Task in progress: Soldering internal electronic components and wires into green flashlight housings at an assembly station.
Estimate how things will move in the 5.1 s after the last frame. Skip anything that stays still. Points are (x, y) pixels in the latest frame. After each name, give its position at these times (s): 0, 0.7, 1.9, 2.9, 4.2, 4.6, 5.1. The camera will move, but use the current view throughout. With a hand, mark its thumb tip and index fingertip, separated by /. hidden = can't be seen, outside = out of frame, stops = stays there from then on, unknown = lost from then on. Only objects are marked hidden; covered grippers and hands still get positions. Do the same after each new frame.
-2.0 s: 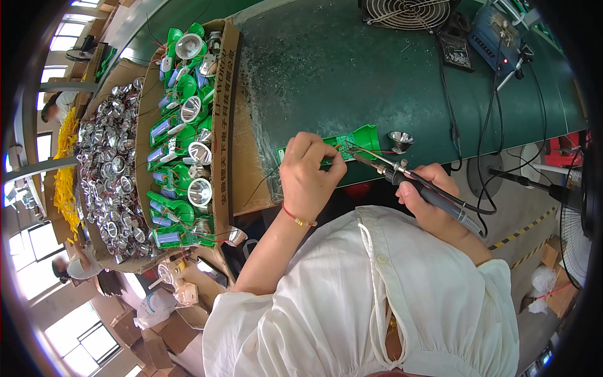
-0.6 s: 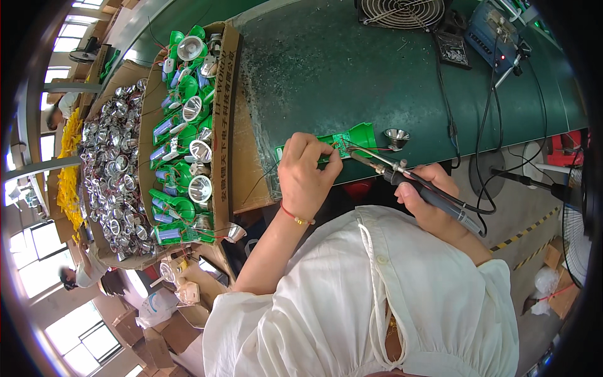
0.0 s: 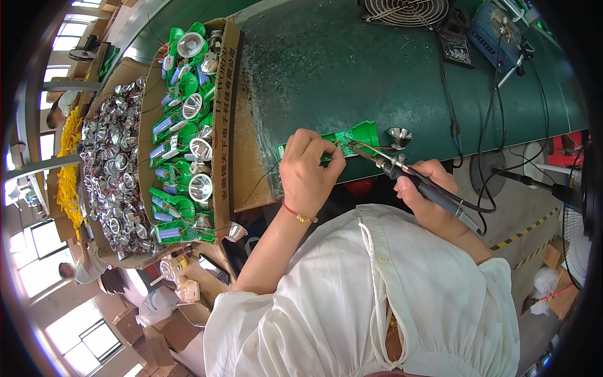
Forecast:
soldering iron with solder feeder: (424, 186) (446, 179) (431, 188) (428, 186) (447, 155) (460, 147) (469, 134)
green flashlight housing with reflector: (334, 144) (337, 144) (332, 145) (334, 146) (336, 147) (336, 143) outside
left hand: (331, 148)/(329, 148) (331, 147)/(328, 149) (320, 163)/(323, 152) (333, 156)/(332, 153) (333, 154)/(333, 152) (314, 154)/(319, 122) outside
right hand: (399, 181)/(406, 173) (429, 172)/(435, 164) (415, 185)/(421, 174) (408, 183)/(416, 176) (440, 147)/(440, 146) (452, 137)/(451, 137) (465, 124)/(466, 128)

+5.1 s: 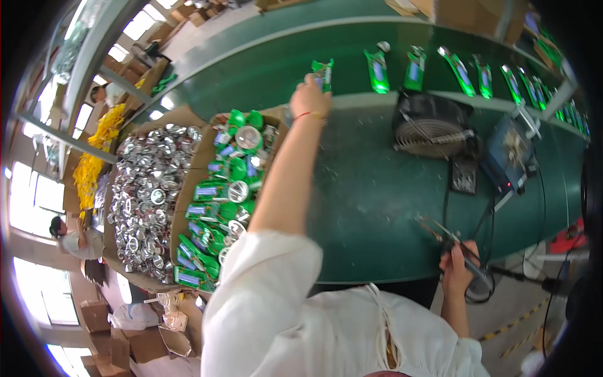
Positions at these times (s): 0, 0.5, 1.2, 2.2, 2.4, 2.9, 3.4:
soldering iron with solder feeder: (459, 253) (452, 239) (439, 258) (454, 265) (469, 263) (476, 269) (441, 259)
green flashlight housing with reflector: (322, 77) (342, 78) stops
green flashlight housing with reflector: hidden hidden (211, 230) (218, 201) (344, 204) (368, 212) (364, 208)
green flashlight housing with reflector: hidden hidden (210, 257) (234, 239) (326, 223) (372, 243) (372, 243)
left hand: (329, 96)/(312, 82) (318, 121)/(312, 109) (212, 250)/(217, 236) (231, 234)/(242, 218) (362, 232)/(361, 229) (354, 224)/(354, 218) (362, 223)/(363, 218)
right hand: (457, 245)/(458, 247) (448, 235)/(449, 234) (435, 255)/(437, 251) (449, 257)/(450, 255) (466, 259)/(467, 257) (473, 263)/(473, 262) (431, 252)/(437, 248)

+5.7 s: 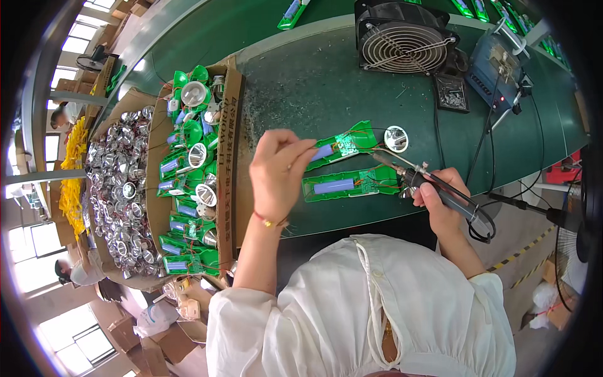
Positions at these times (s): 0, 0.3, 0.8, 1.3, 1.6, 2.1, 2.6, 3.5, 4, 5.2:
soldering iron with solder feeder: (437, 190) (430, 184) (428, 177) (427, 169) (437, 164) (458, 167) (463, 181) (435, 227) (429, 221) (452, 225)
green flashlight housing with reflector: (339, 146) (339, 143) (338, 142) (337, 142) (336, 142) (330, 136) (255, 19) (276, 27) stops
left hand: (311, 150)/(308, 138) (336, 154)/(335, 146) (336, 155)/(335, 152) unknown
right hand: (424, 182)/(428, 177) (415, 180)/(421, 174) (407, 169)/(412, 166) (407, 164)/(412, 162) (424, 157)/(426, 155) (445, 153)/(445, 151) (451, 168)/(454, 169) (422, 220)/(429, 214) (416, 213)/(421, 208) (441, 216)/(445, 210)

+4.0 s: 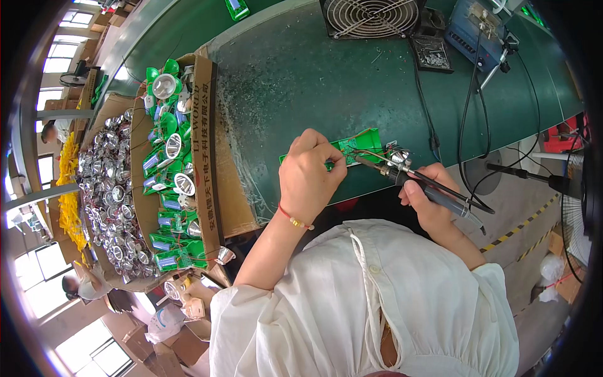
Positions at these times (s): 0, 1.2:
soldering iron with solder feeder: (422, 188) (449, 191)
left hand: (338, 160)/(335, 159) (269, 168)/(263, 151)
right hand: (408, 181)/(413, 176) (436, 183)/(440, 176)

